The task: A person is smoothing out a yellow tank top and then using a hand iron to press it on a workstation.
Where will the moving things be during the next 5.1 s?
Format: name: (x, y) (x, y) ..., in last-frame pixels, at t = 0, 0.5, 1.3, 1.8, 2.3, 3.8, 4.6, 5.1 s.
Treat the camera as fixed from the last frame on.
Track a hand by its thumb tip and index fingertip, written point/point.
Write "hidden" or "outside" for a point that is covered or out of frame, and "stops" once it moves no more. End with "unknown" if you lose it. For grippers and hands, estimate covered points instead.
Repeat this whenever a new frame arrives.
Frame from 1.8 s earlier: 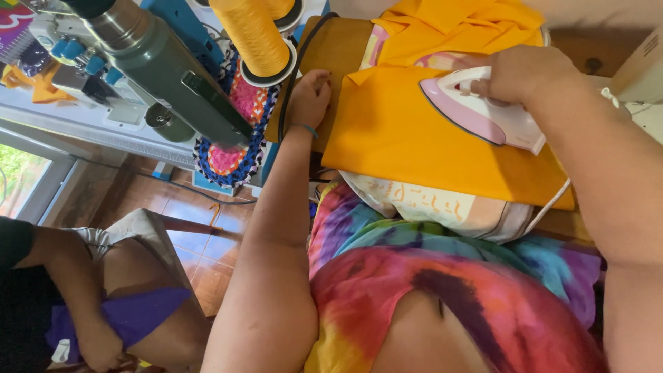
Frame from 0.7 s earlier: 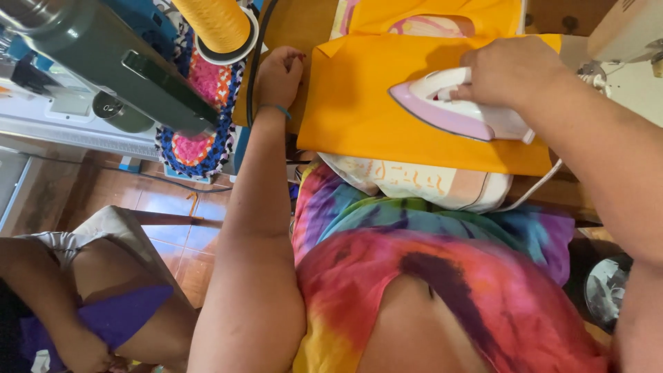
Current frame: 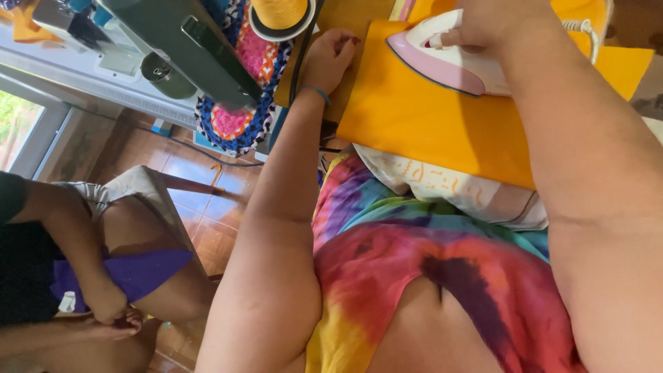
white and pink iron: (458, 58) (434, 125) (507, 75) (501, 75) (495, 74) (516, 84) (482, 68) (443, 105)
right hand: (436, 44)/(467, 27) (422, 119)/(439, 96) (497, 58)/(531, 51) (490, 63)/(517, 47) (479, 58)/(514, 55) (507, 64)/(546, 66) (462, 55)/(496, 43) (431, 98)/(448, 73)

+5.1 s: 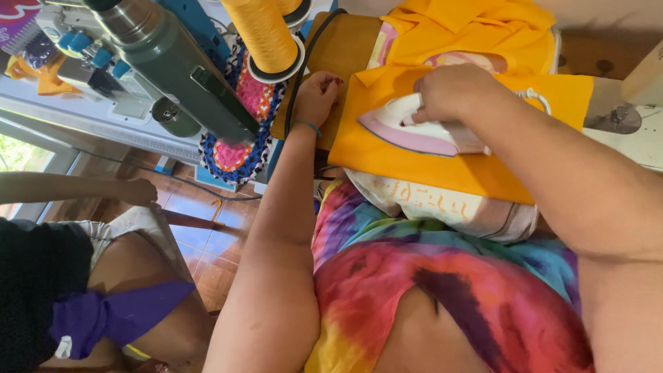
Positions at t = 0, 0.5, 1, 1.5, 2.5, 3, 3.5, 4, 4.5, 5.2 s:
white and pink iron: (423, 128) (479, 105) (432, 93) (410, 148) (462, 99) (465, 99) (467, 100) (427, 104) (399, 149) (453, 98)
right hand: (410, 122)/(424, 100) (467, 96)/(495, 83) (415, 77)/(446, 76) (401, 140)/(410, 122) (452, 84)/(478, 78) (455, 85)/(481, 74) (457, 87)/(485, 76) (410, 94)/(437, 82) (393, 145)/(409, 128) (440, 88)/(467, 75)

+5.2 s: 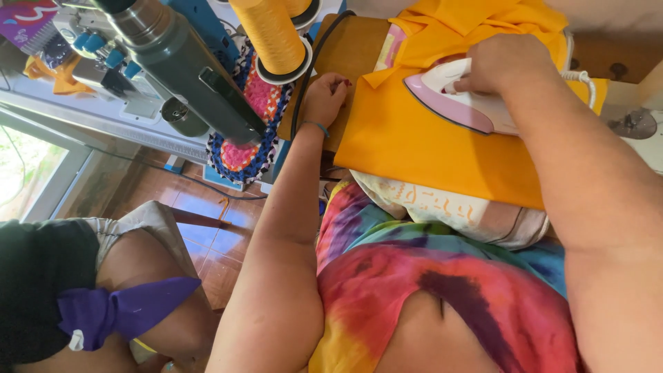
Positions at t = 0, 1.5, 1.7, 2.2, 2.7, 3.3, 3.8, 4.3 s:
white and pink iron: (463, 99) (486, 166) (566, 174) outside outside stops
yellow tank top: (445, 124) (445, 124) (445, 124) (479, 122) (517, 126) (482, 146) (484, 130) (515, 131)
left hand: (344, 84)/(347, 87) (345, 88)/(347, 85) (343, 88)/(346, 91) (374, 91)/(372, 58) (390, 121)/(393, 126) (381, 178)/(386, 174) (446, 51)/(450, 36) outside
right hand: (451, 89)/(478, 76) (510, 160)/(509, 139) (607, 188)/(610, 161) outside outside (567, 130)/(565, 116) (543, 119)/(540, 110) (553, 115)/(545, 107)

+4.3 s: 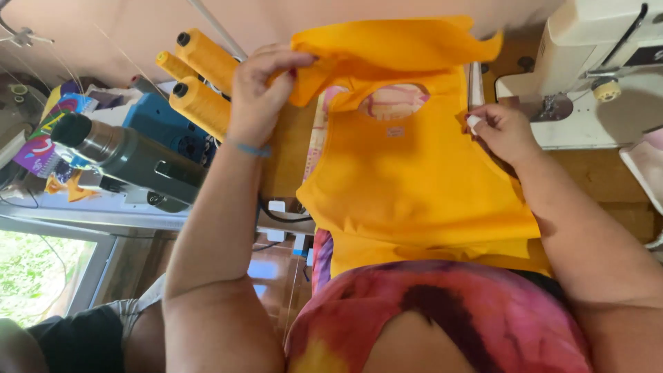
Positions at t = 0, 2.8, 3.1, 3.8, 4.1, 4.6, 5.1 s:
yellow tank top: (414, 155) hidden (417, 147) (406, 183) (410, 192) (469, 159) (510, 64)

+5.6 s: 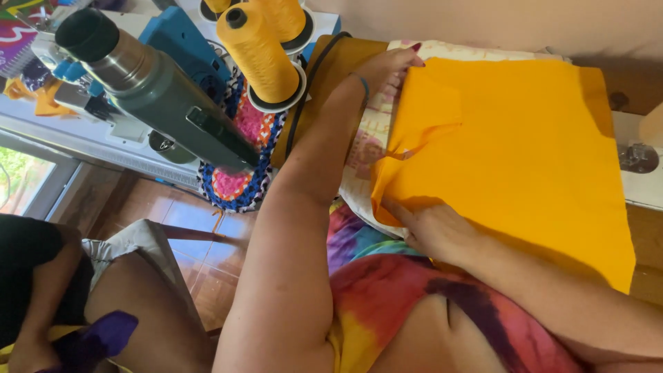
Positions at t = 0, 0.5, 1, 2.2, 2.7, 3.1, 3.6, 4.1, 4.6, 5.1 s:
yellow tank top: (508, 161) (511, 167) (496, 174) (475, 191) (478, 178) (488, 171) (481, 180) (486, 175) (470, 145) (465, 153)
left hand: (423, 57)/(423, 65) (420, 151)/(448, 113) (383, 116)/(394, 79) (374, 164)/(373, 143) (331, 194)/(321, 198) (334, 199)/(329, 194) (331, 209)/(339, 193) (335, 197)/(334, 192) (329, 186)/(325, 198) (311, 184)/(307, 193)
right hand: (410, 233)/(384, 199) (388, 226)/(371, 210) (457, 176)/(449, 163) (541, 216)/(541, 193) (630, 298)/(622, 291) (612, 284)/(623, 285) (636, 289)/(629, 253) unknown

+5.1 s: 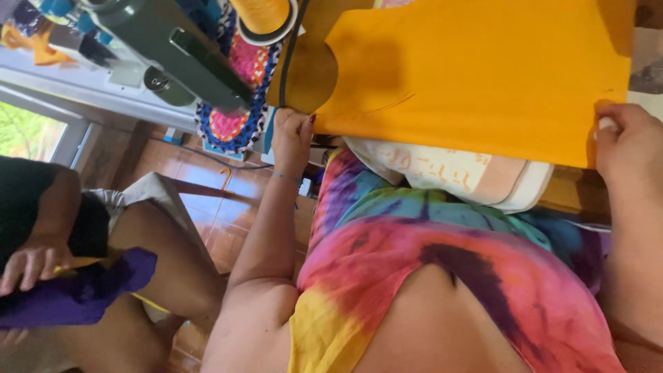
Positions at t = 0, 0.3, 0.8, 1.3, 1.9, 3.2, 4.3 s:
yellow tank top: (477, 78) (460, 87) (470, 85) (474, 80) (466, 78) (477, 83) (468, 89)
left hand: (310, 117)/(307, 128) (301, 110)/(297, 118) (306, 112)/(298, 123) (400, 105)/(386, 99) (391, 94)/(384, 94) (352, 128)/(353, 93) (379, 27)/(389, 25)
right hand: (610, 122)/(602, 107) (597, 131)/(589, 123) (601, 132)/(603, 119) (596, 133)/(606, 116) (609, 133)/(617, 116) (550, 150)/(561, 119) (577, 14)/(591, 2)

